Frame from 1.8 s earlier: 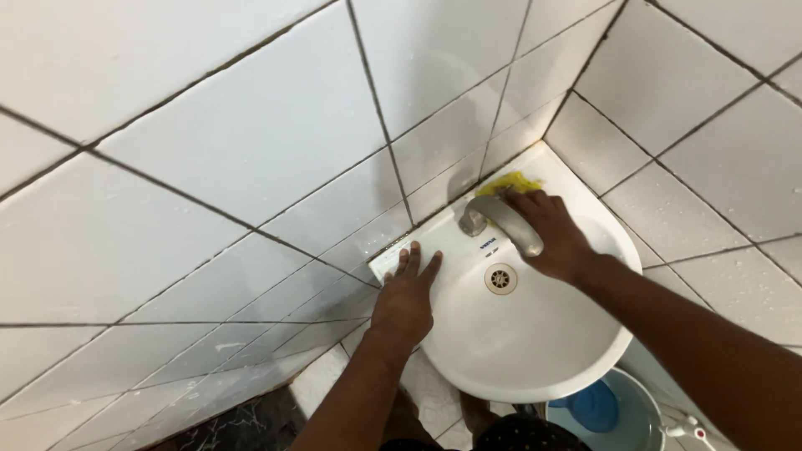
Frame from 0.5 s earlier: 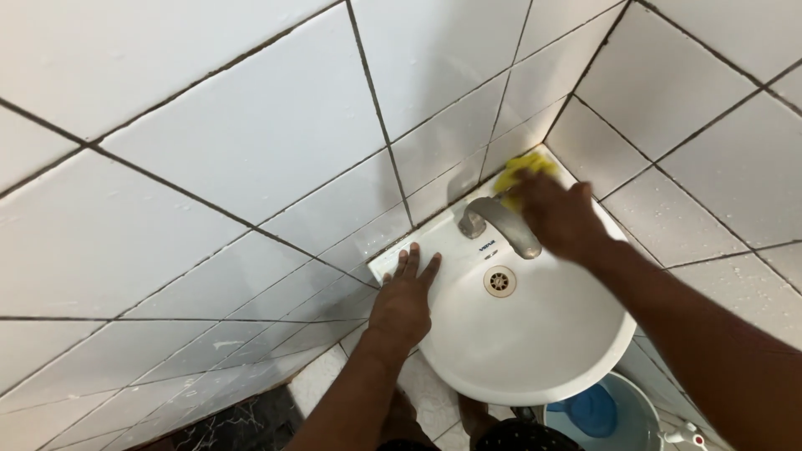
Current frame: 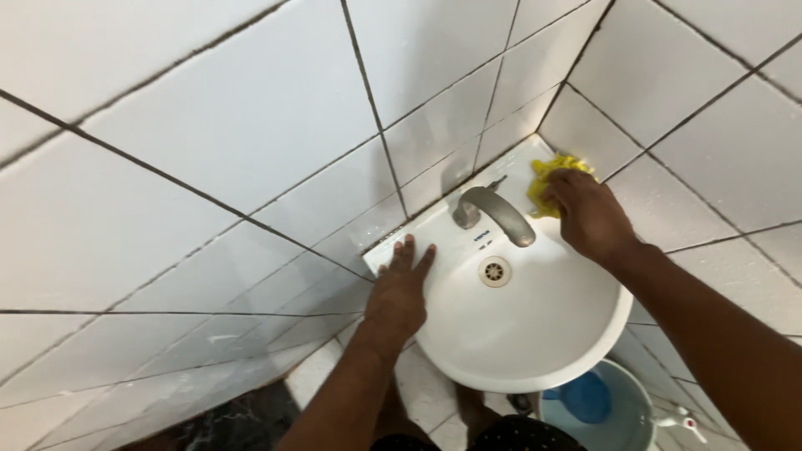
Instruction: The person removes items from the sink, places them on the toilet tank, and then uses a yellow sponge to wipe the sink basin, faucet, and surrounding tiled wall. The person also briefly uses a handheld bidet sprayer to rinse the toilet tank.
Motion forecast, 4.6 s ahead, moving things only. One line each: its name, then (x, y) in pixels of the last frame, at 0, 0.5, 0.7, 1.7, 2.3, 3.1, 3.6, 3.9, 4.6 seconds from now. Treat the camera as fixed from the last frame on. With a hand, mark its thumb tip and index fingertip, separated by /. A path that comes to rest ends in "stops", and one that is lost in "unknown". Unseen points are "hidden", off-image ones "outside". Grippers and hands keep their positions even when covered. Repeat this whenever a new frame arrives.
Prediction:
yellow sponge cloth: (555, 179) (537, 179) (515, 209) (414, 231) (389, 255) (384, 265) (376, 273) (400, 282) (381, 292)
left hand: (420, 300)/(431, 248) (417, 298)/(427, 249) (415, 289)/(422, 246) (365, 338)/(365, 282) (367, 342)/(370, 292) (359, 346)/(363, 303) (355, 351)/(357, 307) (355, 352)/(358, 308) (356, 348)/(358, 294)
right hand: (556, 199)/(546, 193) (539, 195)/(533, 180) (512, 228)/(519, 207) (416, 245)/(416, 235) (389, 268)/(385, 260) (392, 267)/(382, 264) (386, 275)/(373, 270) (407, 283)/(394, 289) (385, 305)/(377, 299)

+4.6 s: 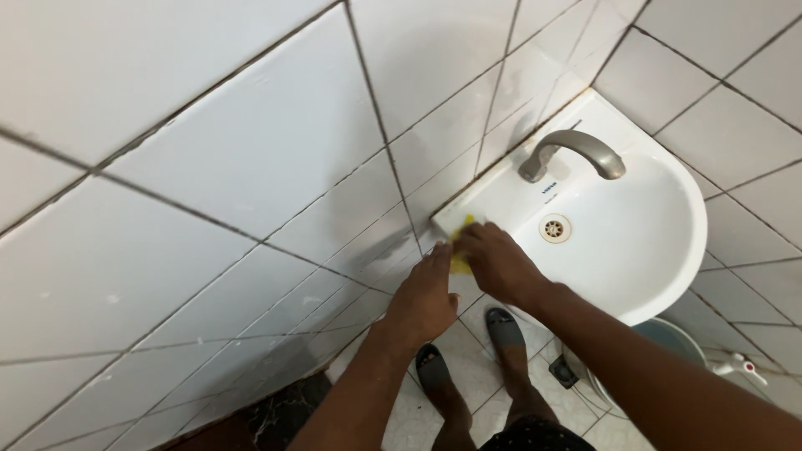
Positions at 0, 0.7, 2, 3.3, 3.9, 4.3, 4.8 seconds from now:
yellow sponge cloth: (462, 246) (517, 258) (549, 204) (546, 243) (584, 208) (523, 297) (659, 159)
left hand: (456, 293)/(448, 244) (492, 311)/(493, 268) (499, 310)/(497, 267) (495, 298)/(497, 263) (509, 298)/(502, 256) (519, 292)/(508, 253) (516, 298)/(508, 259)
right hand: (468, 257)/(457, 254) (523, 280)/(508, 257) (550, 207)/(561, 203) (552, 260)/(543, 248) (606, 209)/(598, 198) (528, 300)/(523, 291) (667, 180)/(653, 177)

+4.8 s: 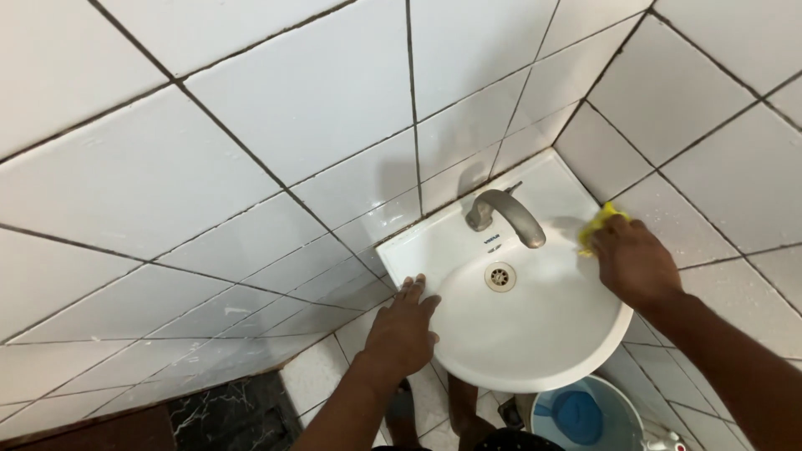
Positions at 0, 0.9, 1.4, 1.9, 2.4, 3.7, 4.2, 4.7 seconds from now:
yellow sponge cloth: (600, 227) (486, 393) (395, 303) (427, 230) (488, 239) (523, 213) (493, 201) (517, 216)
left hand: (433, 338)/(437, 298) (400, 381)/(411, 328) (370, 384)/(369, 331) (353, 366)/(354, 318) (379, 332)/(376, 291) (497, 212)/(511, 216) (470, 177)/(514, 208) (445, 176)/(513, 201)
right hand: (603, 249)/(594, 244) (486, 386)/(488, 387) (389, 299)/(393, 300) (433, 249)/(425, 241) (489, 239)/(496, 226) (540, 228)/(525, 207) (492, 187)/(478, 187) (540, 220)/(516, 220)

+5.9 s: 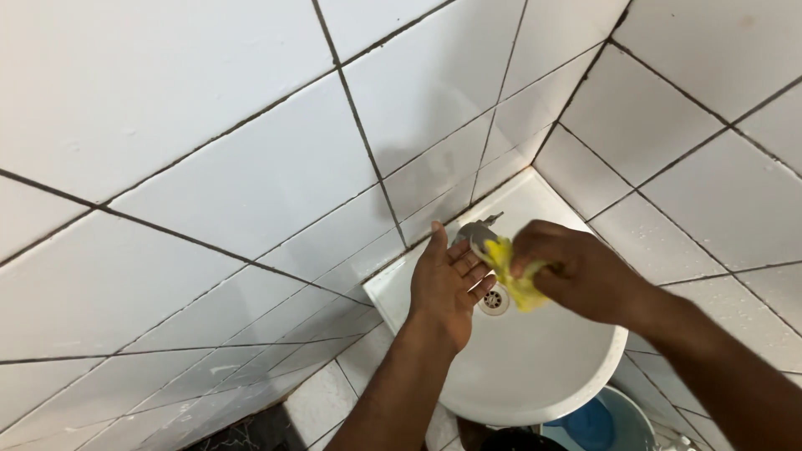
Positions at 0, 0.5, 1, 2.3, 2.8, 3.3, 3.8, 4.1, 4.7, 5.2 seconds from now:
yellow sponge cloth: (516, 273) (555, 315) (497, 323) (500, 256) (463, 227) (480, 253) (484, 208) (498, 224) (497, 222) (509, 221)
left hand: (433, 224)/(473, 238) (504, 295)/(510, 275) (488, 307)/(489, 304) (466, 242)/(489, 250) (454, 235)/(481, 249) (442, 230)/(479, 240) (503, 263)/(499, 256) (506, 258)/(500, 256) stops
right hand: (542, 277)/(514, 274) (562, 282)/(539, 281) (500, 304)/(503, 301) (525, 270)/(496, 255) (487, 226)/(467, 225) (503, 248)/(479, 245) (497, 197)/(472, 195) (506, 220)/(487, 202) (508, 228)/(492, 213) (516, 221)/(515, 210)

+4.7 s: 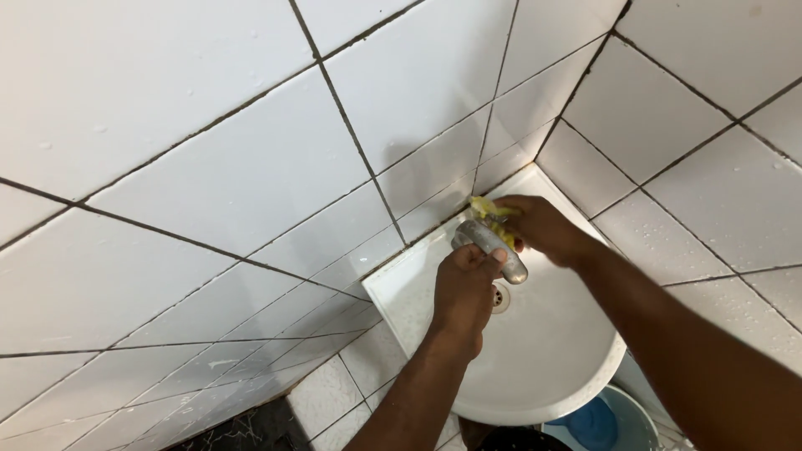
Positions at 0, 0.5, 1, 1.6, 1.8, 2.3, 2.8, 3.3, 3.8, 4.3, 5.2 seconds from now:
yellow sponge cloth: (495, 218) (506, 217) (545, 192) (530, 183) (497, 201) (539, 201) (550, 269) (460, 376) (534, 316) (502, 372) (550, 317)
left hand: (501, 251)/(497, 252) (502, 251)/(500, 254) (499, 257)/(495, 258) (429, 335)/(412, 283) (422, 339)/(411, 285) (417, 334)/(405, 289) (408, 340)/(402, 289) (411, 353)/(405, 287) (406, 358)/(405, 285) stops
right hand: (506, 224)/(491, 209) (513, 217)/(512, 206) (535, 221)/(538, 200) (536, 214)/(518, 192) (519, 225)/(502, 200) (543, 239)/(528, 218) (552, 308)/(546, 289) (460, 386)/(456, 372) (544, 336)/(536, 318) (507, 371)/(509, 376) (570, 336)/(561, 326)

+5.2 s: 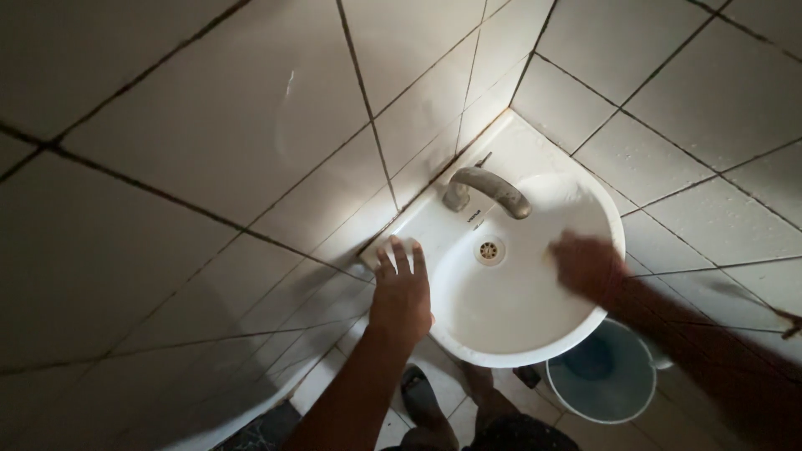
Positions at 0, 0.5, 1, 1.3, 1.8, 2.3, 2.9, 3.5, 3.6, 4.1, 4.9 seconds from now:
yellow sponge cloth: (553, 254) (479, 239) (516, 286) (505, 228) (482, 322) (506, 320) (411, 284) (392, 238) (392, 228) (430, 202) (508, 160)
left hand: (426, 317)/(414, 248) (430, 315)/(414, 242) (429, 317)/(414, 247) (425, 316)/(412, 247) (422, 309)/(415, 247) (417, 310)/(411, 257) (394, 297)/(402, 261) (364, 286)/(375, 244) (369, 288)/(378, 240) (392, 304)/(389, 264) (416, 309)/(402, 270)
right hand: (574, 267)/(564, 260) (484, 231)/(479, 227) (523, 292)/(515, 283) (509, 223)/(507, 211) (485, 331)/(478, 319) (520, 342)/(518, 336) (426, 310)/(408, 300) (410, 266)/(395, 264) (406, 255)/(396, 253) (439, 241)/(433, 219) (511, 194)/(523, 171)

